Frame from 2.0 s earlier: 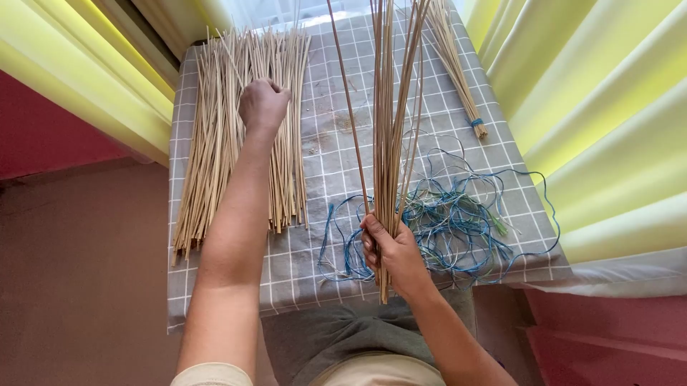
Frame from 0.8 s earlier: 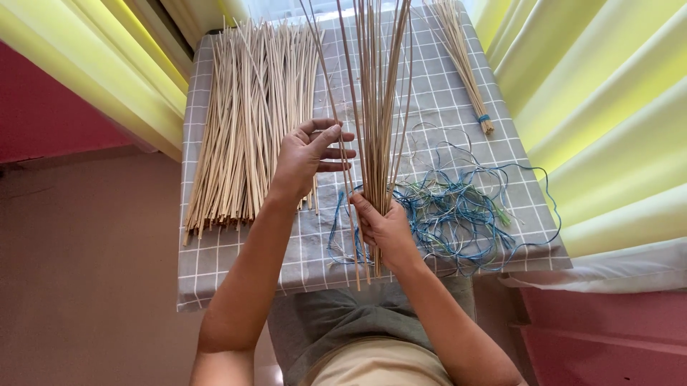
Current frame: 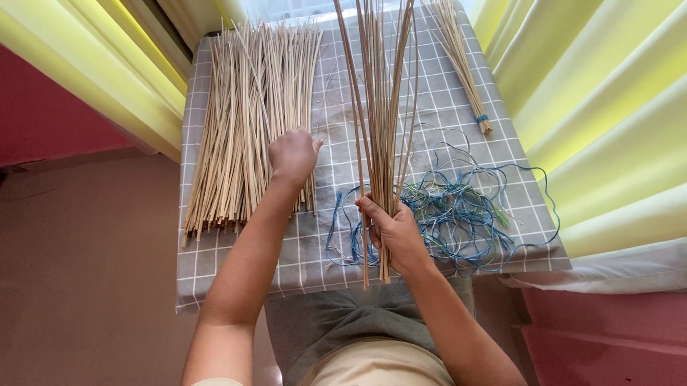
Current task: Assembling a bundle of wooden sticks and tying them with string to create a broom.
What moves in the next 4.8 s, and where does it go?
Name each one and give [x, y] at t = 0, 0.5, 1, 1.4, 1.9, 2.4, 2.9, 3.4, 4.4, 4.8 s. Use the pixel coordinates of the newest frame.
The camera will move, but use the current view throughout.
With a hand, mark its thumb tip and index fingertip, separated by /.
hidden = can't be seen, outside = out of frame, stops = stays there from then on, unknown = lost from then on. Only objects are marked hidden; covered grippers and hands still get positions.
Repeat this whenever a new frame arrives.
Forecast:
bundle of wooden sticks: [381, 129] [381, 128] [349, 117] [354, 117] [368, 120] [373, 122] [384, 105] [326, 67] [332, 84] [331, 81]
single wooden stick: hidden hidden [314, 134] [289, 131] hidden hidden hidden hidden hidden hidden
single wooden stick: hidden hidden hidden hidden hidden [298, 117] [349, 101] hidden hidden hidden
left hand: [319, 149]/[303, 151] [307, 146]/[298, 153] [311, 133]/[314, 140] [292, 135]/[291, 147] [251, 129]/[234, 139] [296, 130]/[313, 135] [341, 112]/[360, 102] [361, 62]/[345, 104] [366, 103]/[353, 126] [363, 104]/[357, 124]
right hand: [363, 197]/[363, 198] [358, 194]/[356, 197] [323, 175]/[326, 177] [327, 177]/[329, 182] [340, 188]/[342, 190] [342, 185]/[340, 186] [357, 162]/[355, 158] [320, 148]/[335, 160] [332, 170]/[344, 172] [338, 172]/[339, 179]

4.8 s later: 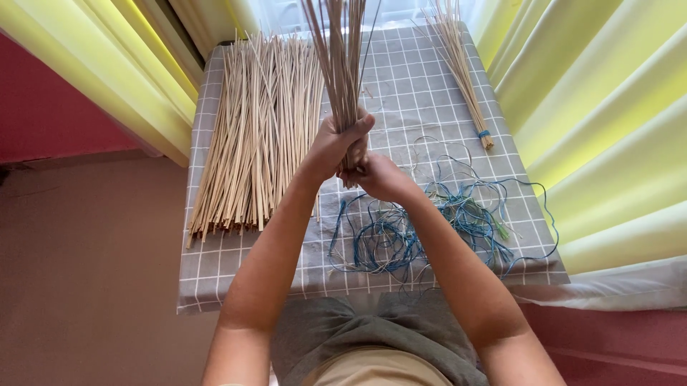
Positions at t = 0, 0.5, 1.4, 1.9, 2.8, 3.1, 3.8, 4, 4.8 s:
bundle of wooden sticks: [343, 91] [335, 85] [346, 91] [352, 94] [227, 137] [246, 126] [219, 231] [209, 251] [223, 301]
left hand: [375, 114]/[368, 132] [368, 106]/[365, 125] [370, 118]/[361, 147] [372, 128]/[362, 158] [325, 164]/[325, 206] [327, 166]/[327, 208] [368, 277]/[370, 270] [371, 291]/[378, 274] [364, 304]/[349, 311]
right hand: [346, 178]/[346, 185] [346, 171]/[350, 173] [349, 179]/[351, 179] [352, 178]/[361, 183] [352, 226]/[357, 222] [348, 232]/[357, 245] [344, 296]/[355, 302] [351, 322]/[353, 322] [369, 329]/[395, 332]

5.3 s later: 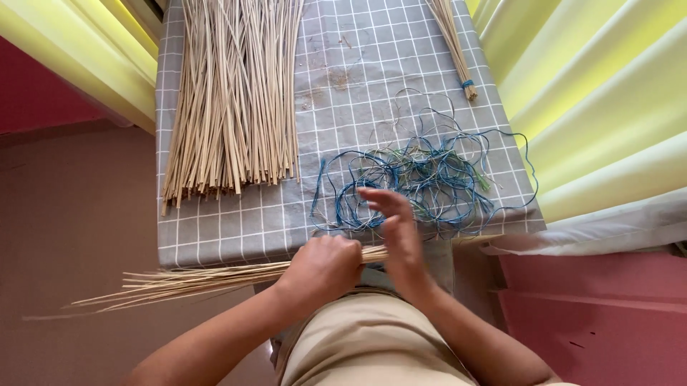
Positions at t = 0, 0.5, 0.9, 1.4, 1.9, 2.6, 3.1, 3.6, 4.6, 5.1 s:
bundle of wooden sticks: [236, 278] [239, 297] [241, 303] [239, 302] [199, 251] [188, 256] [187, 261] [187, 267] [195, 251] [199, 220]
pale piece of string: hidden hidden [402, 145] [408, 88] [378, 59] [361, 99] [339, 84] [366, 141] [406, 73] [383, 146]
left hand: [357, 261]/[346, 267] [334, 278]/[331, 287] [338, 284]/[333, 292] [334, 277]/[331, 284] [298, 178]/[311, 152] [294, 187]/[295, 195] [296, 194]/[290, 206] [300, 203]/[292, 203] [320, 183]/[321, 184] [318, 140]/[332, 120]
right hand: [395, 221]/[372, 193] [404, 122]/[405, 119] [387, 142]/[380, 139] [397, 58]/[396, 47] [384, 23]/[386, 21] [391, 64]/[393, 64] [324, 27]/[316, 16] [384, 123]/[388, 120] [426, 80]/[428, 78] [381, 133]/[383, 132]

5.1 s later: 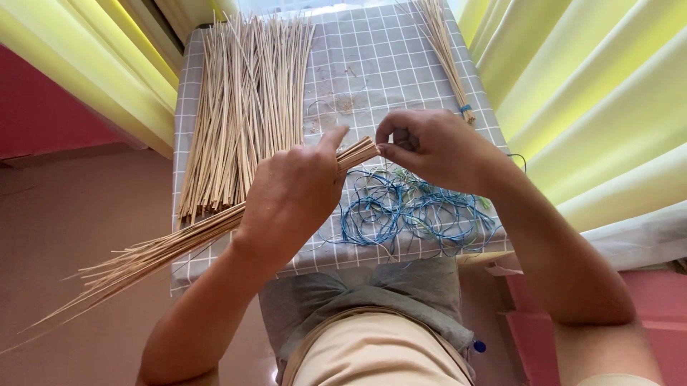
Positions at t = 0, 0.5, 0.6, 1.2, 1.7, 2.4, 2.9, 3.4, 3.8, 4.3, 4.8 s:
bundle of wooden sticks: [215, 227] [165, 244] [165, 246] [202, 253] [198, 261] [193, 259] [177, 246] [177, 257] [199, 262] [198, 258] [196, 254]
pale piece of string: [383, 161] [369, 132] [371, 134] [327, 183] [337, 193] [345, 189] [336, 211] [340, 220] [344, 219] stops
left hand: [324, 155]/[336, 137] [258, 164]/[258, 167] [257, 168]/[255, 175] [301, 198]/[309, 191] [297, 202]/[302, 210] [312, 206]/[298, 209] [353, 243]/[319, 239] [349, 231]/[328, 238] [348, 236]/[335, 243] [340, 217]/[326, 235] [341, 223]/[331, 228]
right hand: [381, 149]/[383, 148] [442, 77]/[445, 78] [447, 73]/[451, 71] [329, 189]/[318, 180] [348, 191]/[344, 185] [376, 182]/[369, 176] [352, 201]/[353, 216] [348, 207]/[350, 215] [348, 201]/[349, 201] [350, 212]/[348, 210] [348, 199]/[345, 200]

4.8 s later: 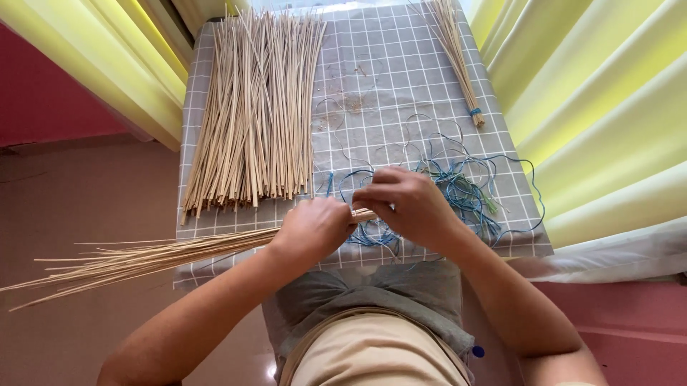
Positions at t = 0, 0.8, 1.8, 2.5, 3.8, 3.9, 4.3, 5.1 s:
pale piece of string: [355, 214] [364, 220] [356, 210] [353, 207] [354, 200] [354, 197] [363, 207] [350, 198]
left hand: [349, 223]/[339, 227] [356, 228]/[346, 232] [351, 216]/[340, 225] [348, 215]/[337, 223] [350, 211]/[336, 220] [344, 210]/[333, 217] [362, 216]/[345, 230] [348, 213]/[333, 221]
right hand: [359, 199]/[356, 200] [367, 200]/[361, 199] [364, 221]/[360, 217] [361, 223]/[360, 221] [365, 224]/[362, 222] [370, 221]/[368, 219] [368, 206]/[363, 206] [368, 229]/[366, 227]

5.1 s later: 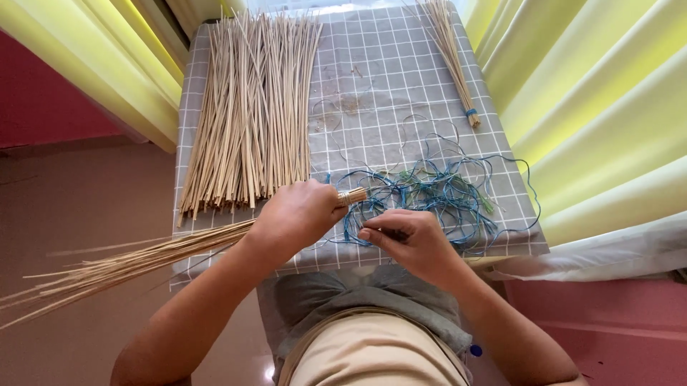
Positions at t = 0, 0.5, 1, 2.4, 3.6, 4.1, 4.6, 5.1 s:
bundle of wooden sticks: [199, 242] [199, 251] [209, 253] [200, 255] [202, 260] [207, 264] [221, 279] [258, 292]
pale piece of string: [346, 200] [352, 212] [365, 230] [355, 226] [359, 235] [371, 249] [363, 221] [369, 230]
left hand: [343, 215]/[329, 224] [349, 223]/[336, 234] [361, 237]/[347, 249] [348, 232]/[337, 243] [356, 241]/[338, 257] [361, 257]/[346, 265] [363, 234]/[341, 252] [377, 257]/[348, 261]
right hand: [364, 231]/[362, 229] [362, 227]/[358, 229] [366, 214]/[362, 212] [363, 247]/[360, 247] [367, 240]/[362, 241] [377, 220]/[370, 219] [378, 239]/[379, 236] [386, 253]/[384, 251]

